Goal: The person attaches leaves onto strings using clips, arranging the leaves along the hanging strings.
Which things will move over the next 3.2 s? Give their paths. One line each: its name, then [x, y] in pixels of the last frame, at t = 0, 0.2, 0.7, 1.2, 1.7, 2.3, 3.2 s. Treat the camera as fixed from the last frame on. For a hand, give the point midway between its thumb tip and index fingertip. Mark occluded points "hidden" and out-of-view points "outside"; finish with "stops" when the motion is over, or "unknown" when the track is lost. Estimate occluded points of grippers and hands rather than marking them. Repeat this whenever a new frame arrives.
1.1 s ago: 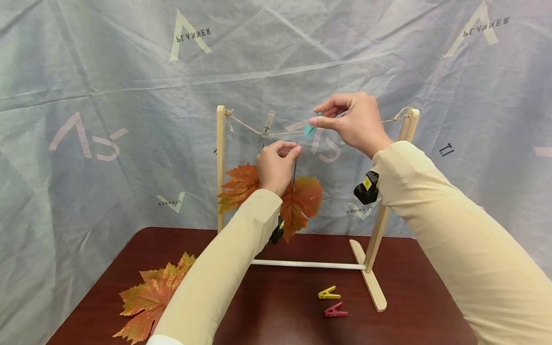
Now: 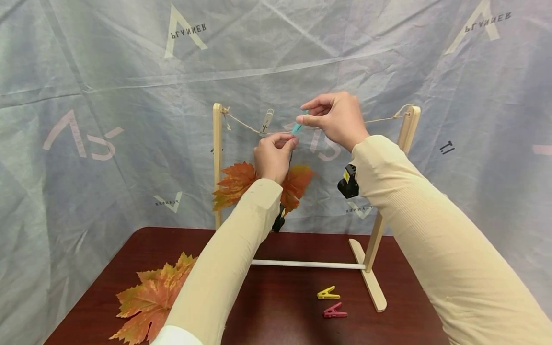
orange maple leaf: [295, 185] [295, 187] [293, 179] [292, 188] [287, 194] stops
left hand: [307, 137] [308, 137] [308, 137] [308, 143] [302, 147] [291, 154] [280, 172]
right hand: [310, 115] [310, 117] [308, 117] [309, 117] [316, 118] [323, 142] [337, 174]

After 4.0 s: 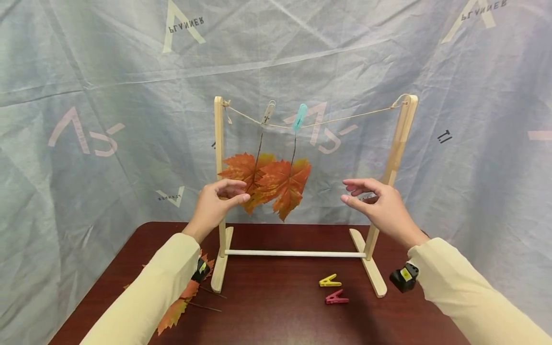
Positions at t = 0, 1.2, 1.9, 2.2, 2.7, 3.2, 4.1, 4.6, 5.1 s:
left hand: [257, 190] [233, 219] [229, 237] [229, 249] [229, 266] [229, 283] [226, 305] stops
right hand: [351, 189] [365, 227] [363, 241] [361, 248] [362, 261] [360, 275] [353, 291] [347, 294] [346, 299]

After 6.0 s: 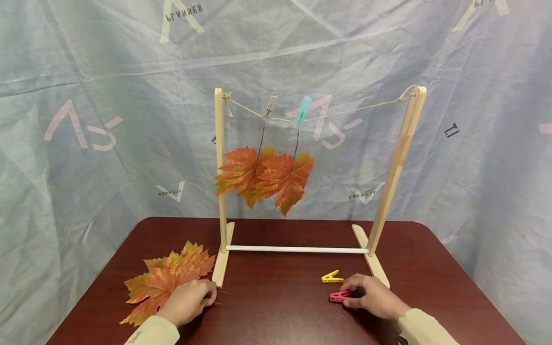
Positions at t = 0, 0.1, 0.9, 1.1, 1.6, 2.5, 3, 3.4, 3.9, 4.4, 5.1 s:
red clothespin: [339, 297] [338, 296] [340, 281] [341, 280] [344, 274] [344, 258] [346, 254] [349, 249] [350, 242] [349, 233] [353, 219]
orange maple leaf: [160, 286] [160, 285] [157, 279] [156, 280] [153, 279] [192, 301] [209, 302] [222, 297] [237, 292] [252, 281] [268, 272]
left hand: [222, 301] [221, 298] [229, 290] [229, 288] [229, 277] [249, 261] [261, 255] [269, 248] [277, 237] [284, 226] [297, 216]
right hand: [350, 298] [350, 296] [350, 283] [350, 280] [352, 271] [355, 255] [354, 249] [356, 242] [356, 240] [359, 233] [362, 217]

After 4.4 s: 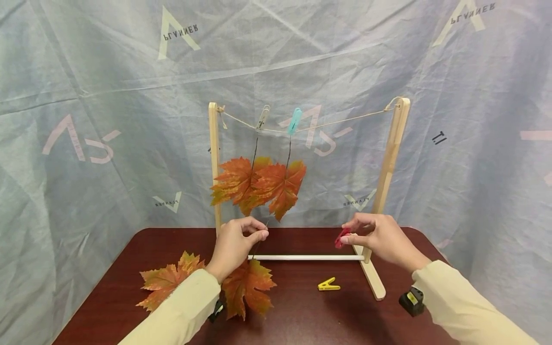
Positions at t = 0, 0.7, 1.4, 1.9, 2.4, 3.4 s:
red clothespin: [342, 238] [344, 224] [343, 207] [342, 189] [343, 174] [342, 140]
orange maple leaf: [247, 287] [261, 277] [274, 265] [283, 250] [294, 239] [314, 214]
left hand: [278, 232] [291, 223] [298, 208] [304, 195] [318, 184] [332, 157]
right hand: [351, 237] [354, 222] [352, 205] [351, 186] [352, 170] [352, 136]

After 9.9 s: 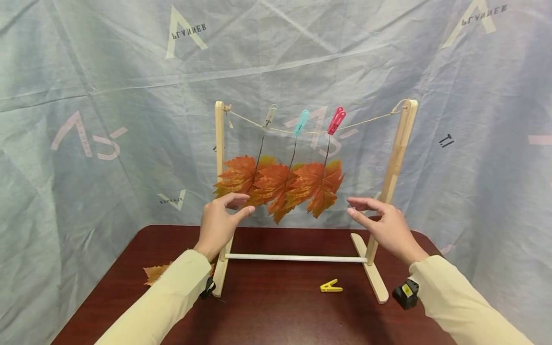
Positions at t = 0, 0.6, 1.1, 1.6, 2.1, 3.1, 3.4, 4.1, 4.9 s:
orange maple leaf: [156, 274] [156, 274] [156, 274] [156, 274] [156, 274] [156, 274] [156, 274] [175, 272] [173, 270]
left hand: [264, 202] [248, 216] [235, 238] [229, 260] [225, 278] [222, 292] [220, 293] [220, 297] [223, 284]
right hand: [356, 204] [350, 221] [352, 237] [350, 253] [348, 265] [343, 283] [342, 285] [342, 287] [342, 279]

